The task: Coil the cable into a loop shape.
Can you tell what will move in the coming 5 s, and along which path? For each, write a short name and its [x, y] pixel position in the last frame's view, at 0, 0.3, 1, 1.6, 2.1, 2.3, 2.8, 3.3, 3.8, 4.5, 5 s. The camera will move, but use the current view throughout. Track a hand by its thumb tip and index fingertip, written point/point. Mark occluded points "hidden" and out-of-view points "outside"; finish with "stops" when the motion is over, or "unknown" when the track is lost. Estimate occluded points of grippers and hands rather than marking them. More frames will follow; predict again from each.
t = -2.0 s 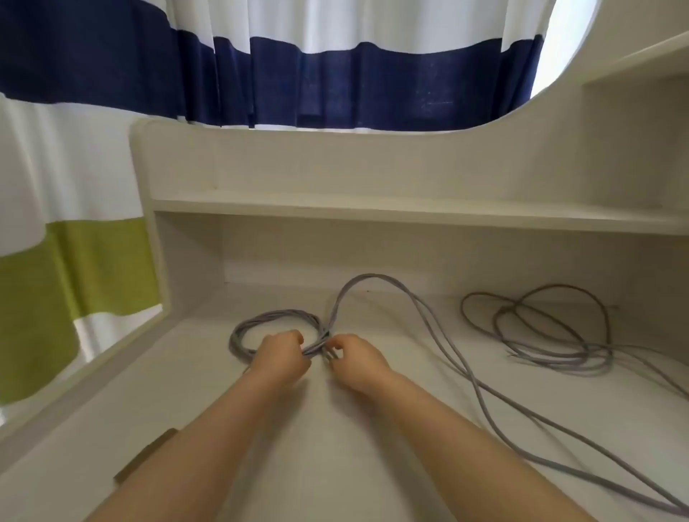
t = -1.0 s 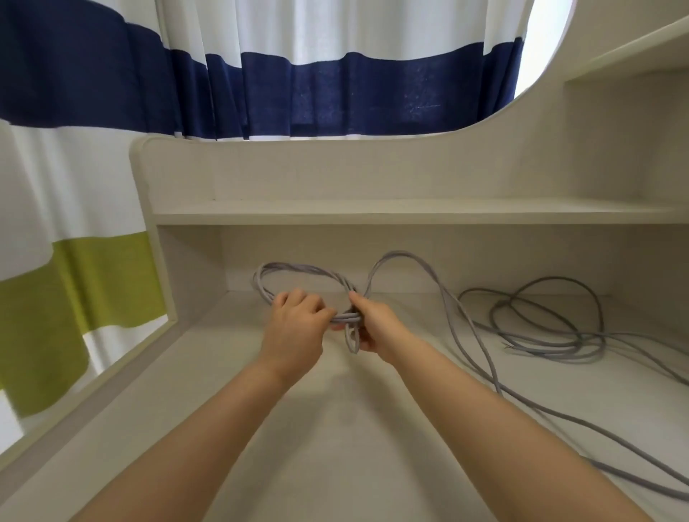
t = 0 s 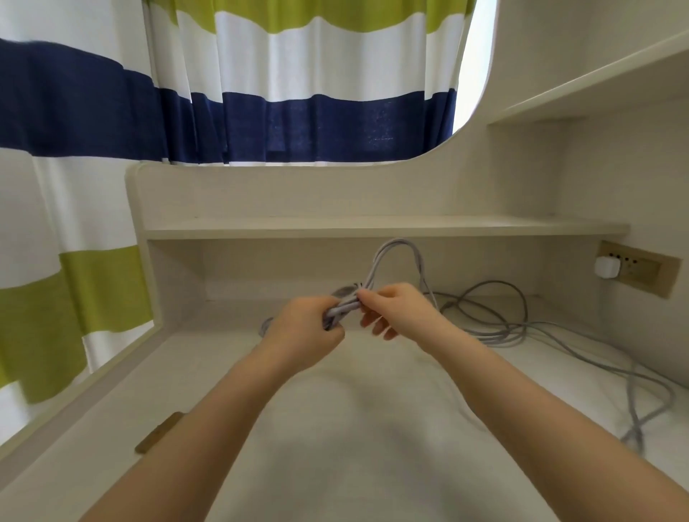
gray cable: [344, 307] [347, 301] [372, 320] [405, 340] [400, 338] [393, 321] [398, 327] [399, 327] [406, 337] [406, 344] [391, 345]
left hand: [334, 320]/[342, 324] [325, 325]/[343, 319] [284, 302]/[293, 300] [306, 319]/[315, 319] [336, 295]/[332, 307] [308, 283]/[310, 291] [299, 274]/[308, 292] [281, 271]/[299, 288] [277, 275]/[297, 293] [362, 325]/[368, 276] [337, 317]/[333, 322]
right hand: [358, 292]/[356, 314] [389, 294]/[358, 263] [347, 290]/[345, 285] [356, 285]/[346, 278] [345, 290]/[335, 277] [381, 263]/[369, 252] [386, 251]/[374, 280] [372, 282]/[383, 299] [373, 284]/[366, 299] [350, 305]/[339, 303] [381, 296]/[367, 302]

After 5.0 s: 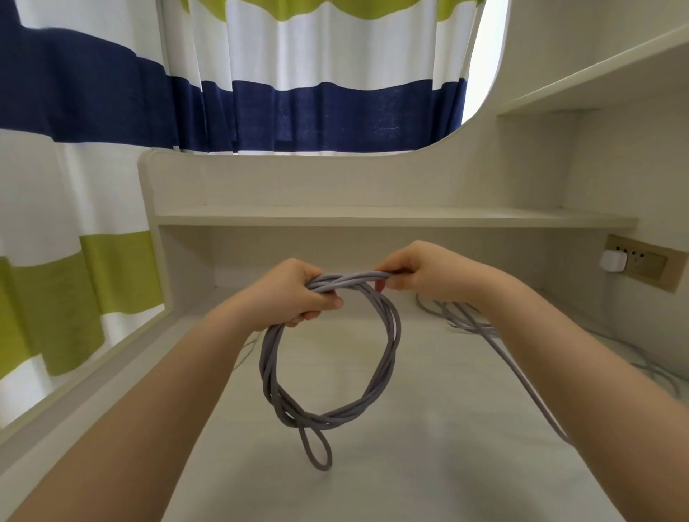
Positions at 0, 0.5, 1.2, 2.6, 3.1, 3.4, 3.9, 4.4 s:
gray cable: [392, 328] [399, 337] [422, 336] [433, 355] [414, 341] [417, 343] [430, 361] [427, 357]
left hand: [340, 300]/[336, 305] [326, 266]/[315, 294] [311, 238]/[316, 270] [375, 299]/[371, 311] [337, 278]/[337, 301] [329, 277]/[333, 299] [338, 282]/[336, 315] [332, 285]/[331, 319]
right hand: [383, 281]/[370, 287] [388, 282]/[378, 283] [374, 300]/[370, 286] [365, 302]/[366, 314] [390, 281]/[382, 274] [390, 303]/[388, 322] [382, 283]/[373, 321] [371, 295]/[371, 317]

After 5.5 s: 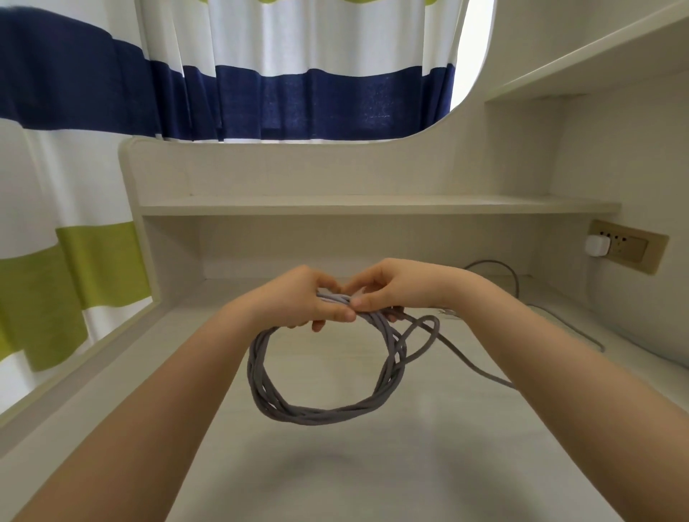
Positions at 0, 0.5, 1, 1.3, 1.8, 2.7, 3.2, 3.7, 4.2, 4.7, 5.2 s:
gray cable: [396, 347] [361, 332] [380, 319] [381, 312] [400, 320] [434, 350] [413, 354] [395, 348] [420, 333] [435, 328] [442, 343]
left hand: [358, 313]/[350, 306] [326, 295]/[313, 315] [304, 257]/[302, 286] [304, 249]/[303, 279] [304, 274]/[312, 297] [364, 303]/[379, 237] [333, 309]/[339, 297] [332, 296]/[322, 304] [324, 263]/[306, 285] [332, 269]/[321, 291] [355, 317]/[346, 286]
right hand: [345, 304]/[335, 306] [384, 274]/[372, 270] [377, 267]/[371, 272] [376, 265]/[365, 279] [374, 260]/[363, 268] [359, 297]/[358, 303] [360, 305]/[340, 284] [395, 302]/[387, 304] [407, 270]/[390, 286] [412, 286]/[401, 296] [391, 289]/[400, 313]

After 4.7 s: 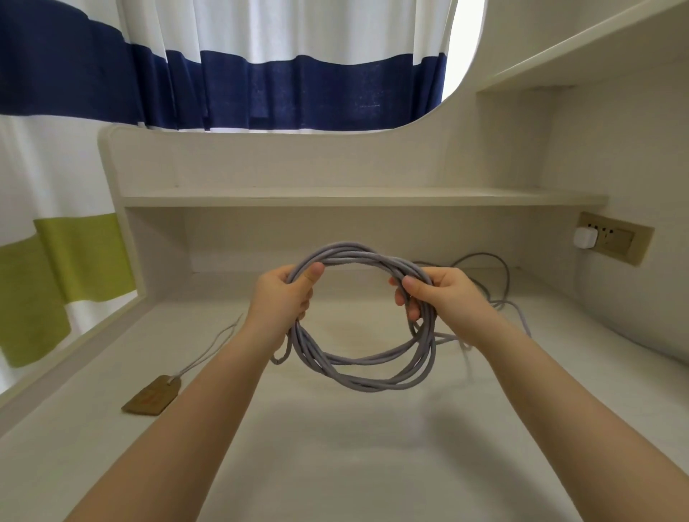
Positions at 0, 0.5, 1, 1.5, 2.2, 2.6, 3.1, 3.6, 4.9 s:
gray cable: [424, 320] [431, 335] [426, 342] [415, 336] [420, 351] [417, 357] [383, 334] [394, 321] [420, 310]
left hand: [320, 261]/[309, 284] [344, 309]/[335, 278] [391, 316]/[380, 299] [351, 251]/[347, 278] [381, 306]/[380, 274] [379, 285]/[358, 309] [346, 267]/[316, 295] [320, 244]/[318, 281] [302, 246]/[320, 278]
right hand: [401, 278]/[390, 288] [380, 281]/[390, 305] [362, 289]/[364, 308] [385, 270]/[380, 288] [353, 288]/[348, 299] [357, 285]/[390, 312] [400, 263]/[412, 285] [388, 282]/[390, 288] [385, 268]/[377, 269]

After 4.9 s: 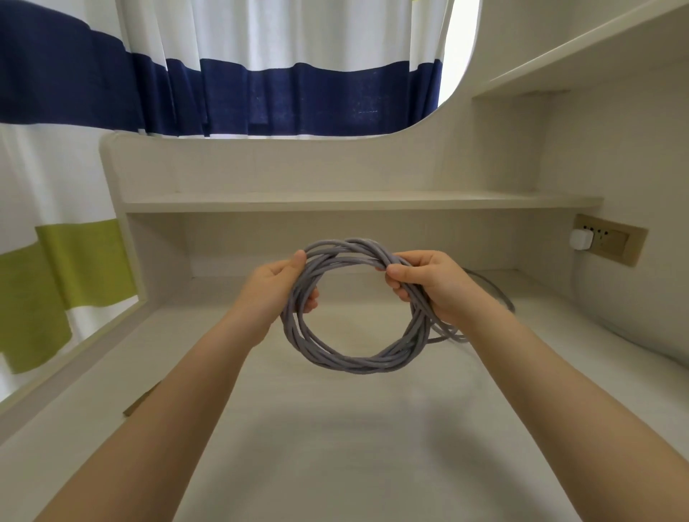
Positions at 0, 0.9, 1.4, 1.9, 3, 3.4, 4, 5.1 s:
gray cable: [418, 312] [420, 340] [401, 325] [396, 323] [408, 323] [418, 317] [443, 314] [432, 341]
left hand: [302, 250]/[320, 282] [377, 303]/[358, 298] [331, 250]/[324, 283] [321, 259]/[315, 290] [311, 239]/[319, 264] [308, 239]/[319, 263] [329, 290]/[335, 308] [368, 304]/[356, 292]
right hand: [383, 271]/[375, 272] [344, 283]/[352, 282] [382, 274]/[379, 261] [396, 272]/[391, 270] [392, 298]/[393, 281] [403, 274]/[394, 267] [406, 266]/[407, 270] [359, 290]/[364, 292]

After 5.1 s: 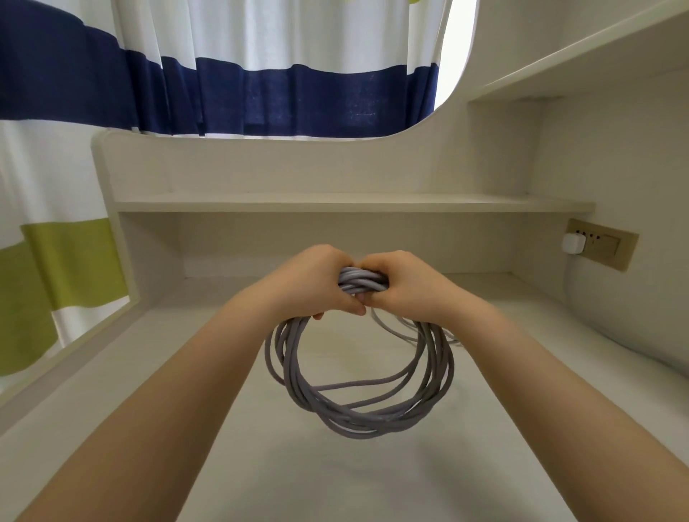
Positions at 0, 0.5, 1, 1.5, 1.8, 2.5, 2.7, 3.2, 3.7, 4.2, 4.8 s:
gray cable: [428, 344] [409, 324] [424, 328] [414, 350] [410, 349] [414, 347] [409, 351] [383, 338] [392, 341] [370, 326] [377, 313]
left hand: [364, 307]/[352, 295] [317, 269]/[297, 278] [326, 303]/[305, 311] [368, 329]/[368, 301] [347, 299]/[337, 293] [344, 310]/[328, 304] [346, 306]/[339, 302] [300, 286]/[305, 288] [306, 289]/[323, 270] [285, 272]/[296, 276] [277, 262]/[280, 274]
right hand: [355, 293]/[360, 295] [374, 290]/[371, 280] [377, 277]/[362, 265] [348, 313]/[334, 302] [364, 310]/[351, 285] [362, 288]/[344, 277] [352, 295]/[335, 284] [387, 257]/[385, 289] [389, 261]/[382, 273] [390, 264]/[390, 284] [391, 285]/[384, 287]

